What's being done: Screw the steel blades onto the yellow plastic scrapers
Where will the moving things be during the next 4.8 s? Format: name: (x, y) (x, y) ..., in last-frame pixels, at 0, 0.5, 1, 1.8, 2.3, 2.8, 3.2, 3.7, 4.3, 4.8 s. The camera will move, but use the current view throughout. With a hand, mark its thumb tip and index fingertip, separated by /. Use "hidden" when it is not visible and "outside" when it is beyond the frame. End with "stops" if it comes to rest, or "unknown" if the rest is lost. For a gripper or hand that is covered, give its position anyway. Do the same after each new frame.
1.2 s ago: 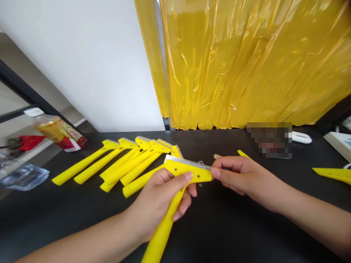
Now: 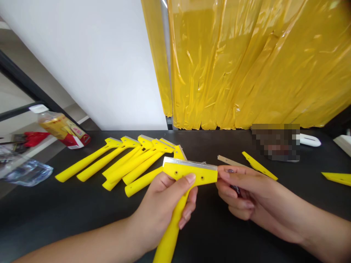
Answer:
yellow plastic scraper with steel blade: (182, 199) (182, 200) (175, 193) (175, 193) (175, 194) (175, 194) (174, 194) (177, 198) (178, 202) (178, 202)
small screwdriver with red and dark handle: (235, 186) (233, 177) (241, 153) (230, 156) (231, 157) (233, 159) (234, 157) (244, 166) (242, 171) (242, 173)
small steel screw: hidden hidden hidden hidden hidden (207, 169) (207, 169) (203, 175) (202, 178) (201, 179)
left hand: (196, 174)/(194, 201) (197, 174)/(198, 195) (190, 167)/(188, 186) (190, 165)/(187, 184) (190, 165)/(187, 184) (189, 165)/(186, 183) (189, 166)/(185, 183) (196, 174)/(189, 184) (198, 177)/(192, 186) (200, 175)/(193, 189)
right hand: (219, 172)/(231, 192) (218, 177)/(231, 194) (228, 151)/(226, 160) (223, 156)/(221, 160) (225, 157)/(223, 159) (229, 156)/(227, 161) (232, 151)/(231, 157) (252, 159)/(243, 165) (250, 167)/(241, 170) (247, 170)/(239, 173)

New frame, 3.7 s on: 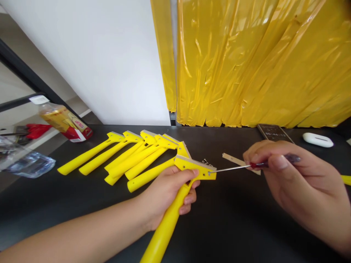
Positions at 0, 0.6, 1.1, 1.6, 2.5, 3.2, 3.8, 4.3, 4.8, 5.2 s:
small screwdriver with red and dark handle: (257, 165) (254, 170) (254, 173) (251, 165) (250, 163) (239, 190) (237, 187) (235, 182) stops
small steel screw: (210, 173) (209, 176) (208, 177) (208, 176) (207, 176) (201, 171) (200, 171) (199, 169) stops
left hand: (201, 171)/(194, 181) (204, 175)/(198, 184) (206, 173)/(198, 187) (204, 173)/(196, 189) (202, 172)/(194, 192) (198, 170)/(186, 190) stops
right hand: (265, 158)/(255, 164) (263, 167)/(254, 169) (260, 170)/(251, 172) (261, 157)/(251, 164) (255, 155)/(247, 163) (243, 208)/(231, 197) (236, 197)/(237, 195) (236, 192)/(241, 191) (235, 188)/(242, 189) (236, 185)/(241, 191)

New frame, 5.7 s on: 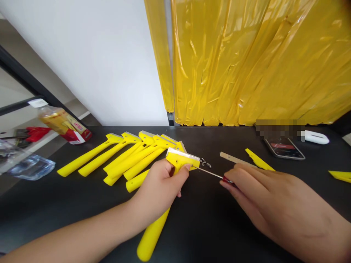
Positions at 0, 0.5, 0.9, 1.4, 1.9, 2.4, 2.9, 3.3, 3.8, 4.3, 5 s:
yellow plastic scraper with steel blade: (171, 196) (171, 191) (171, 191) (174, 174) (177, 177) (202, 201) (192, 195) (177, 174) (172, 167) (173, 168) (174, 171)
small screwdriver with red and dark handle: (227, 180) (224, 177) (224, 176) (216, 176) (219, 170) (235, 173) (234, 171) (230, 148) (248, 154) (243, 174) (230, 164)
small steel screw: (192, 166) (192, 162) (192, 162) (193, 153) (204, 160) (228, 205) (224, 196) (201, 155) (193, 148) (195, 150) (198, 153)
left hand: (191, 166)/(180, 186) (189, 163)/(178, 182) (189, 164)/(182, 183) (185, 148)/(185, 160) (189, 151)/(194, 171) (214, 191)/(214, 207) (206, 174)/(206, 181) (185, 149)/(181, 156) (179, 144)/(176, 151) (182, 145)/(179, 152) (183, 147)/(182, 156)
right hand: (228, 182)/(237, 196) (219, 177)/(231, 192) (219, 176)/(233, 197) (217, 173)/(204, 166) (215, 171)/(214, 176) (218, 178)/(213, 190) (226, 174)/(211, 179) (224, 151)/(216, 141) (244, 154)/(242, 151) (236, 178)/(233, 176) (232, 170)/(229, 169)

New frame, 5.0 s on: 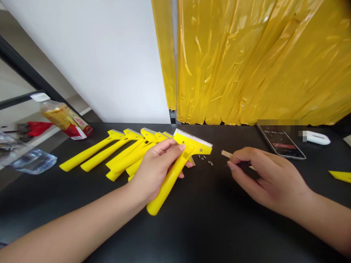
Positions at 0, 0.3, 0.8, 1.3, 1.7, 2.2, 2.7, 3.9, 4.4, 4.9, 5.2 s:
yellow plastic scraper with steel blade: (177, 167) (177, 167) (177, 167) (177, 168) (177, 168) (179, 171) (186, 191) (185, 194) (181, 188) (179, 185) (178, 183)
small screwdriver with red and dark handle: (233, 161) (232, 161) (234, 160) (241, 160) (239, 168) (245, 158) (256, 155) (239, 195) (232, 183) (229, 179) (227, 174)
small steel screw: (201, 150) (200, 150) (201, 150) (201, 151) (202, 151) (205, 156) (216, 179) (212, 182) (207, 176) (203, 171) (202, 169)
small steel screw: (210, 163) (210, 163) (211, 163) (213, 165) (213, 176) (213, 170) (200, 165) (202, 170) (197, 165) (194, 160) (192, 159)
left hand: (186, 144)/(185, 153) (187, 144)/(186, 153) (187, 144)/(185, 152) (188, 145)/(185, 152) (189, 146)/(186, 151) (190, 148)/(189, 155) (203, 167)/(198, 172) (207, 174)/(203, 181) (201, 168)/(198, 175) (199, 164)/(193, 170) (199, 162)/(192, 169)
right hand: (234, 167)/(232, 166) (232, 167)/(230, 165) (234, 166)/(232, 164) (239, 161)/(239, 157) (235, 168)/(234, 166) (239, 157)/(241, 153) (257, 153)/(268, 144) (242, 199)/(238, 213) (234, 195)/(231, 190) (229, 186)/(238, 191) (232, 182)/(235, 183)

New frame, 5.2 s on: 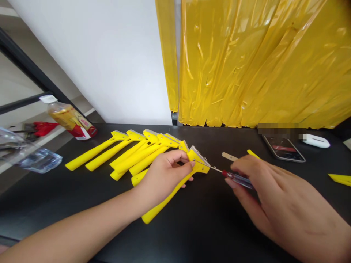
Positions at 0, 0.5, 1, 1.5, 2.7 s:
small screwdriver with red and dark handle: (227, 175) (227, 177) (226, 175) (226, 178) (228, 167)
small steel screw: (203, 169) (202, 169) (202, 168) (201, 167) (200, 157)
small steel screw: (194, 160) (194, 160) (194, 159) (194, 159) (195, 152)
left hand: (200, 163)/(193, 170) (199, 164)/(193, 170) (199, 162)/(193, 168) (197, 162)/(194, 166) (196, 161)/(192, 158)
right hand: (232, 182)/(235, 183) (231, 185)/(236, 188) (228, 182)/(234, 187) (224, 184)/(239, 200) (224, 159)/(232, 185)

